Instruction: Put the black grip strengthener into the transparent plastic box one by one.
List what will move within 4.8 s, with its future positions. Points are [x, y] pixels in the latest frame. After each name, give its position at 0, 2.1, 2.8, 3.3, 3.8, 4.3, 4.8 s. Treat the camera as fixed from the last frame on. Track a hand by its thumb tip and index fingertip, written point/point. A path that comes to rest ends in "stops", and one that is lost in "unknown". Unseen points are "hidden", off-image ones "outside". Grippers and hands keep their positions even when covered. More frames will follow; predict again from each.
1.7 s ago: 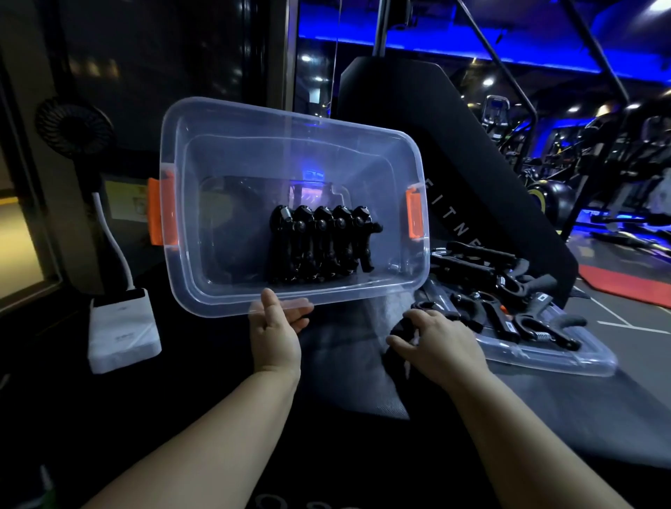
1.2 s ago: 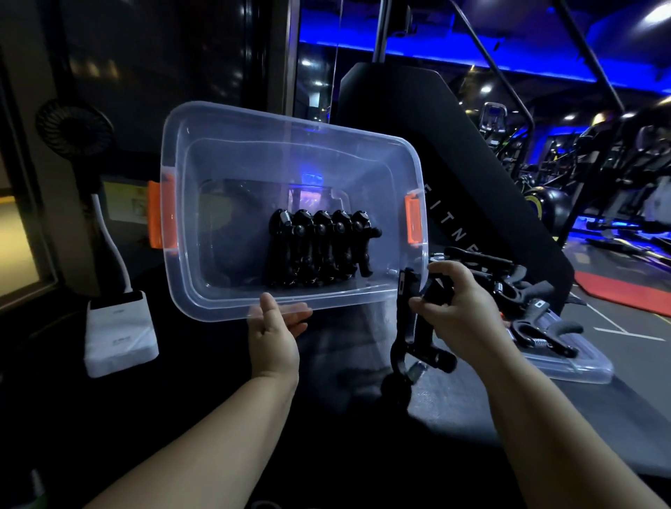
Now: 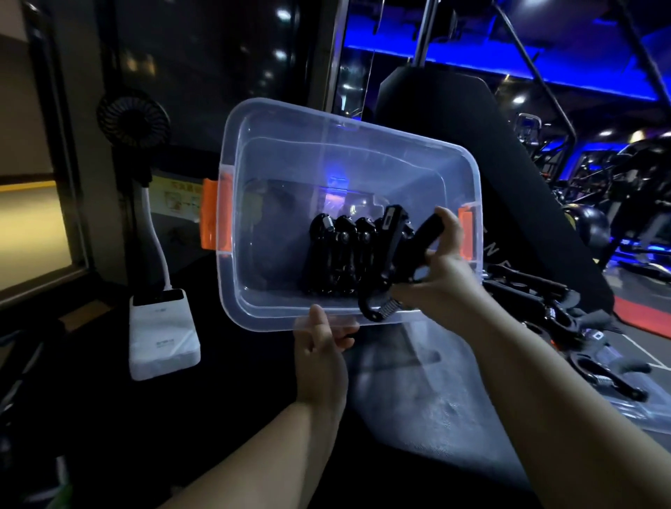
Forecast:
black grip strengthener: [396, 260] [307, 250] [318, 253] [323, 256] stops
black grip strengthener: hidden hidden hidden [523, 335] [515, 337] [490, 335] [479, 343]
left hand: [311, 306]/[330, 311] [340, 298]/[350, 309] [306, 305]/[331, 314] stops
right hand: [397, 290]/[424, 222] [293, 263]/[300, 223] [491, 304]/[490, 304] [496, 333]/[513, 341] [490, 332]/[512, 342] [494, 351]/[493, 348] [452, 347]/[498, 339]

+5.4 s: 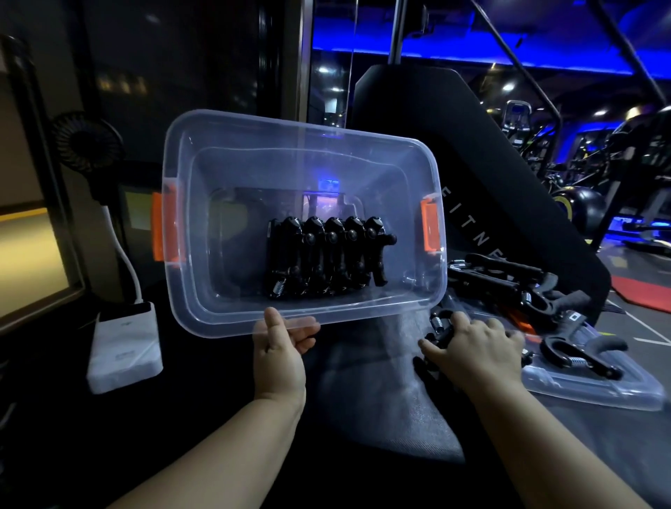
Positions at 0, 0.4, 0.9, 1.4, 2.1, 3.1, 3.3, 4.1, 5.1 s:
transparent plastic box with orange latches: [304, 222] [304, 222] [304, 220] [303, 220] [300, 220] [296, 216] [300, 216] [288, 217] [291, 216]
black grip strengthener: [278, 258] [276, 259] [272, 259] [271, 258] [267, 259] [256, 256] [248, 251] hidden hidden
black grip strengthener: [451, 334] [442, 336] [415, 339] [423, 331] [431, 326] [304, 236] [275, 253] [262, 253] [262, 253]
left hand: [264, 307]/[288, 315] [266, 307]/[287, 311] [266, 307]/[287, 313] [266, 308]/[288, 313] [269, 309]/[289, 315] [233, 310]/[253, 313] [237, 312]/[254, 316] [236, 314]/[250, 321] [239, 317]/[252, 315]
right hand: [420, 338]/[453, 325] [414, 348]/[430, 321] [401, 348]/[393, 328] [432, 310]/[417, 292] [425, 320]/[416, 302] [295, 251]/[302, 224] [266, 266]/[269, 239] [263, 257]/[262, 226] [245, 284]/[245, 248]

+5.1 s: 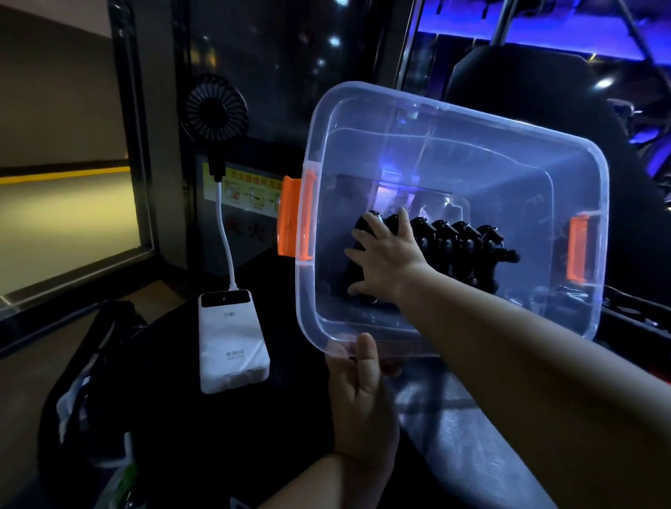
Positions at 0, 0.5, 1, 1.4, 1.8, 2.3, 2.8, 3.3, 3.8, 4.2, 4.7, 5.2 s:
black grip strengthener: hidden [397, 270] [407, 274] [418, 278] [414, 276] [411, 273] [407, 272] [408, 272] [411, 274] [411, 274] [406, 274] [396, 275]
black grip strengthener: [364, 252] [375, 261] [387, 266] [400, 271] [397, 269] [392, 265] [389, 265] [389, 266] [391, 267] [391, 268] [387, 268] [375, 266]
black grip strengthener: outside outside outside outside outside outside [645, 398] [617, 402] [618, 403] [622, 403] [609, 373] [443, 261]
left hand: [371, 338]/[374, 333] [369, 332]/[371, 339] [375, 328]/[367, 335] [377, 324]/[374, 340] [377, 326]/[367, 329] [377, 325]/[372, 338] [377, 326]/[368, 333] [378, 328]/[369, 334] stops
right hand: [343, 284]/[343, 244] [437, 267]/[452, 239] [605, 365]/[620, 350] outside outside [648, 403]/outside [596, 398]/[620, 391] [591, 416]/[648, 391] [590, 425]/[645, 392] [592, 434]/[631, 390] [567, 428]/[614, 392] [418, 315]/[427, 261]

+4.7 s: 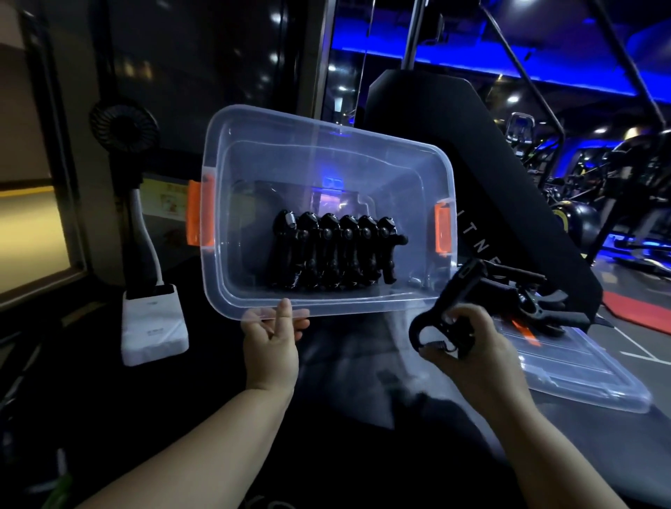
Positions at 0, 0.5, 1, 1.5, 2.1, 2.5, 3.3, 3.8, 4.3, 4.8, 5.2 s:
transparent plastic box with orange latches: [327, 214] [325, 212] [322, 212] [319, 211] [323, 212] [328, 215] [330, 215] [328, 222] [319, 222] [314, 220] [311, 223]
black grip strengthener: [298, 253] [290, 254] hidden hidden hidden hidden [290, 248] [300, 251] [302, 252] [307, 250] [311, 249]
black grip strengthener: [282, 249] [272, 248] [282, 223] [263, 218] [267, 215] [270, 215] [276, 242] [286, 244] [287, 244] [294, 243] [299, 242]
black grip strengthener: [451, 313] [320, 241] [264, 245] [251, 244] [254, 244] [255, 244] [256, 239] [279, 244] [285, 246] [299, 244] [311, 242]
left hand: [278, 298]/[275, 308] [278, 300]/[277, 308] [278, 303]/[280, 306] [281, 306]/[284, 303] [282, 305]/[286, 304] [280, 307]/[281, 305] [277, 301]/[280, 309] [280, 298]/[290, 305] [373, 294]/[377, 302] [386, 291]/[391, 301] [425, 289]/[422, 294]
right hand: [420, 355]/[445, 321] [312, 285]/[317, 243] [271, 283]/[267, 247] [261, 274]/[268, 245] [258, 274]/[247, 269] [262, 275]/[247, 267] [369, 258]/[371, 241] [435, 286]/[438, 280] [433, 284]/[436, 279] [451, 267]/[443, 282] [447, 265]/[441, 291]

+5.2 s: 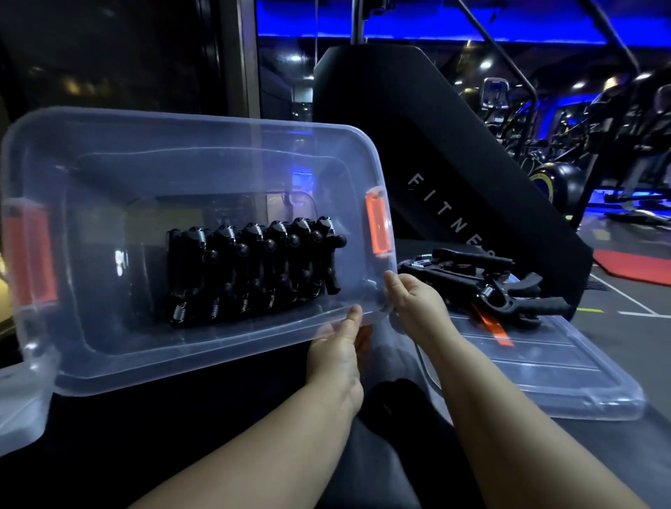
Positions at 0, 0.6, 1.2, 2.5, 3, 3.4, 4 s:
transparent plastic box with orange latches: [208, 244] [223, 249] [235, 246] [266, 243] [260, 245] [251, 247] [239, 251]
black grip strengthener: [214, 276] [227, 275] [231, 274] [247, 263] [242, 264] [236, 264] [225, 268]
black grip strengthener: [195, 270] [209, 268] [216, 268] [235, 256] [228, 257] [221, 258] [208, 262]
black grip strengthener: [178, 278] [195, 276] [202, 276] [223, 265] [215, 266] [207, 267] [192, 270]
black grip strengthener: [421, 269] [421, 269] [418, 273] [393, 272] [396, 293] [397, 313] [393, 341]
right hand: [387, 271]/[387, 300] [388, 270]/[398, 297] [416, 269]/[420, 267] [376, 307]/[372, 268] [396, 327]/[379, 284] [406, 341]/[372, 297] [406, 357]/[375, 315]

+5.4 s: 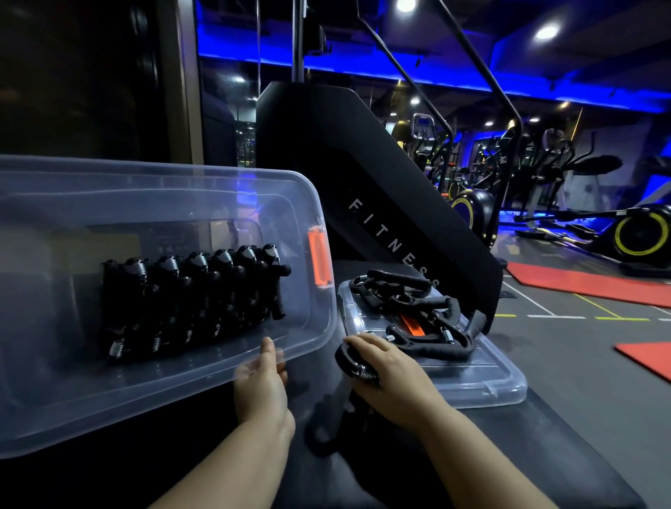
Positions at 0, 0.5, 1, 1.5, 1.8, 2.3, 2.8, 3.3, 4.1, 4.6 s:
transparent plastic box with orange latches: [157, 292] [151, 290] [164, 283] [160, 281] [153, 276] [151, 275] [155, 272] [142, 278] [125, 275] [138, 275]
black grip strengthener: [156, 307] [147, 311] [132, 314] [117, 316] [111, 319] [108, 321] hidden hidden hidden hidden
black grip strengthener: [134, 302] [124, 308] [109, 311] [95, 315] [88, 317] [85, 317] hidden hidden hidden hidden
black grip strengthener: [115, 312] [102, 316] [86, 321] [70, 326] [63, 326] [59, 328] [53, 328] hidden hidden hidden
black grip strengthener: [361, 367] [345, 349] [293, 384] [285, 382] [281, 376] [234, 317] [95, 301] [77, 316] [89, 311] [87, 310]
left hand: [264, 336]/[273, 350] [212, 357]/[225, 372] [141, 373]/[168, 385] [93, 386]/[121, 400] [64, 388]/[93, 401] [52, 396]/[96, 400] [54, 399]/[106, 402] [46, 414]/[98, 413] [46, 414]/[59, 404] [53, 417]/[76, 406]
right hand: [348, 377]/[342, 338] [336, 351]/[329, 328] [287, 355]/[296, 351] [278, 347]/[304, 349] [295, 378]/[299, 338] [242, 315]/[250, 248] [102, 304]/[96, 238] [71, 313]/[66, 255] [74, 337]/[86, 258] [71, 335]/[80, 252]

